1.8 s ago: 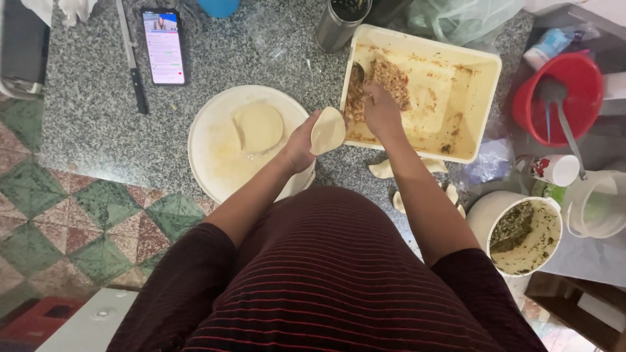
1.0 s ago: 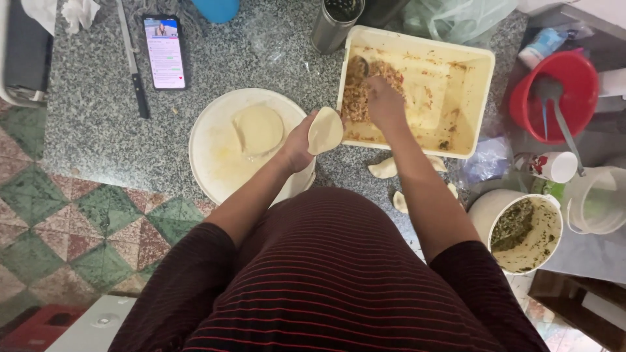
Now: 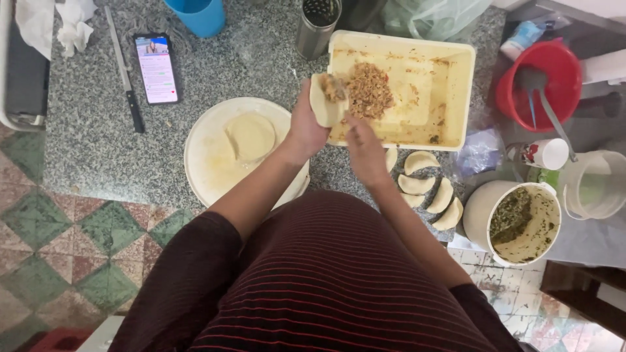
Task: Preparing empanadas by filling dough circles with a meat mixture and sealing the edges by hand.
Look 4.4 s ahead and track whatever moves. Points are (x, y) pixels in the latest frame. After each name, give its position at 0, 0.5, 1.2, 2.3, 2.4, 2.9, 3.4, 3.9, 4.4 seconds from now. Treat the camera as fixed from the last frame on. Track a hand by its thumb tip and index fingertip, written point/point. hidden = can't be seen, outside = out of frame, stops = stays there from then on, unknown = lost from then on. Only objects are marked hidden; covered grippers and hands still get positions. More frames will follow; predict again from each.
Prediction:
metal spoon: (343, 106) (342, 111) (352, 118) (352, 132) (354, 134) (350, 118) (389, 109) (375, 108) (389, 105)
empanada dough disc: (328, 100) (323, 91) (298, 113) (303, 132) (301, 133) (322, 112) (342, 100) stops
left hand: (310, 84)/(336, 80) (302, 72)/(331, 65) (277, 94)/(306, 89) (287, 115)/(310, 112) (284, 113)/(308, 111) (303, 92)/(327, 90) (328, 76)/(350, 74) (330, 76)/(351, 77) (330, 81)/(351, 83)
right hand: (346, 130)/(343, 113) (352, 141)/(347, 117) (361, 136)/(352, 126) (367, 136)/(357, 131) (370, 135)/(361, 131) (362, 139)/(351, 123) (400, 137)/(393, 122) (391, 135)/(383, 118) (407, 129)/(397, 114)

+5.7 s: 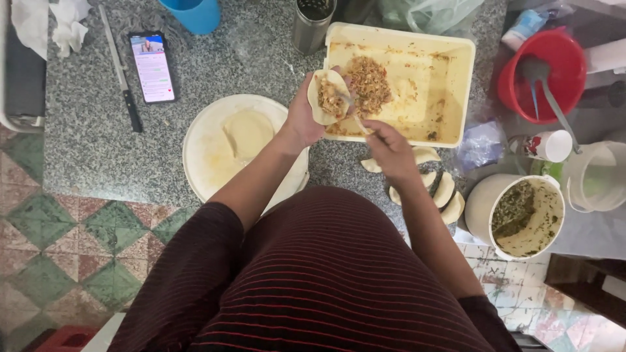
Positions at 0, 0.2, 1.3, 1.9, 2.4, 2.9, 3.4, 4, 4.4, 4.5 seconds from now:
metal spoon: (355, 114) (353, 103) (353, 105) (374, 94) (362, 123) (350, 118) stops
empanada dough disc: (329, 97) (329, 98) (322, 88) (319, 91) (293, 111) (324, 127) (343, 134) (347, 146) stops
left hand: (307, 70)/(332, 67) (304, 71)/(329, 67) (301, 66)/(324, 59) (297, 71)/(325, 66) (269, 90)/(298, 82) (297, 99)/(333, 98) (353, 170)/(348, 111) (341, 165)/(343, 123) (330, 149)/(336, 125) (331, 148)/(337, 126)
right hand: (370, 138)/(363, 122) (367, 132)/(359, 117) (361, 131)/(355, 113) (386, 118)/(378, 103) (355, 142)/(361, 124) (352, 116)/(342, 120) (362, 126)/(359, 129) (367, 142)/(362, 146) (353, 164)/(357, 150) (348, 163)/(354, 149)

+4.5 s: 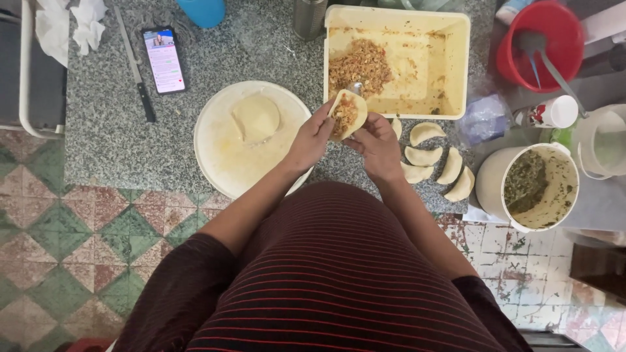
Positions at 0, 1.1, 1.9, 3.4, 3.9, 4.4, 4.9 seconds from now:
empanada dough disc: (346, 114) (345, 129) (336, 156) (415, 203) (411, 209) (416, 206) (423, 204)
left hand: (331, 116)/(336, 97) (332, 127)/(342, 118) (335, 152)/(340, 146) (405, 199)/(407, 192) (397, 207)/(394, 201) (403, 206)/(408, 195) (411, 204)/(413, 185)
right hand: (349, 130)/(355, 117) (361, 131)/(359, 123) (349, 152)/(345, 150) (430, 205)/(425, 208) (426, 210)/(419, 208) (427, 203)/(422, 202) (435, 201)/(431, 202)

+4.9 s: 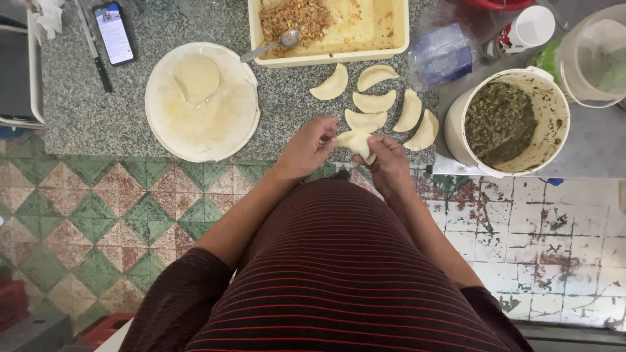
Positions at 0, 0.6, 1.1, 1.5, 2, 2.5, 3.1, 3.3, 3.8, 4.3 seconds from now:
empanada dough disc: (355, 143) (352, 150) (348, 154) (344, 160) (340, 160) (341, 159) (348, 159) (347, 156) (325, 110) (327, 102)
left hand: (337, 141)/(338, 120) (335, 145)/(337, 141) (332, 148)/(335, 150) (334, 152)/(337, 152) (336, 151)/(338, 147) (335, 153)/(339, 153) (346, 155)/(347, 153) (346, 152)/(348, 152) (323, 116)/(322, 110) (326, 122)/(339, 110)
right hand: (370, 139)/(367, 142) (366, 146)/(365, 149) (365, 148)/(364, 150) (357, 151)/(356, 155) (352, 153)/(351, 154) (351, 154)/(350, 148) (354, 155)/(353, 149) (354, 150)/(353, 148) (366, 166)/(366, 160) (361, 167)/(362, 163)

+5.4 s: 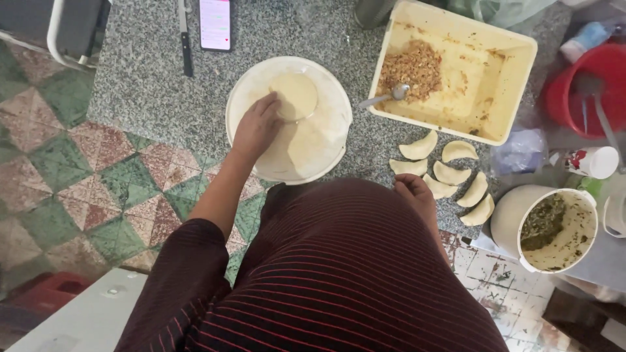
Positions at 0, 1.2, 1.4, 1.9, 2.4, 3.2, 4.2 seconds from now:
empanada dough disc: (293, 96) (295, 95) (294, 95) (316, 121) (295, 108) (419, 151) (574, 227)
clear plastic separator film: hidden hidden hidden (315, 118) (294, 106) (419, 140) (527, 181)
left hand: (280, 123)/(279, 104) (310, 112)/(309, 112) (309, 110)/(307, 108) (307, 109)/(308, 113) (288, 97)/(288, 99) (438, 122)/(431, 120) (523, 168)/(520, 171)
right hand: (396, 186)/(394, 179) (384, 187)/(381, 178) (384, 185)/(381, 177) (375, 175)/(373, 169) (341, 156)/(336, 148) (422, 156)/(426, 138) (600, 238)/(591, 227)

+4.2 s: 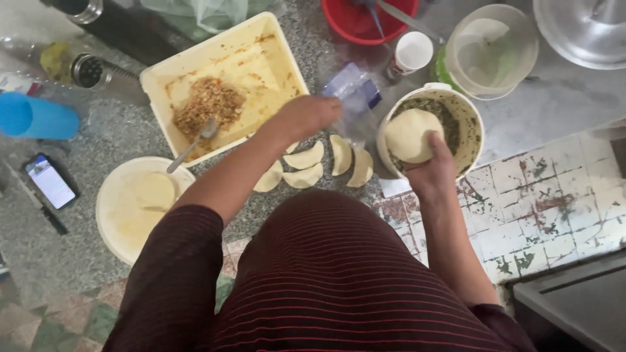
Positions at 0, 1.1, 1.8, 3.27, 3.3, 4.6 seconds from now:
metal spoon: (195, 144) (195, 144) (194, 148) (210, 124) (213, 126) (214, 147)
empanada dough disc: (413, 135) (281, 162) (133, 219) (159, 196) (159, 196) (177, 188)
clear plastic separator film: (356, 121) (347, 95) stops
left hand: (331, 119)/(331, 123) (275, 128)/(294, 116) (108, 213)/(125, 192) (134, 187)/(153, 174) (134, 187)/(154, 174) (155, 185)/(175, 174)
right hand: (433, 132)/(424, 125) (290, 155)/(275, 131) (152, 154)/(178, 154) (207, 132)/(202, 133) (207, 132)/(201, 133) (207, 154)/(200, 152)

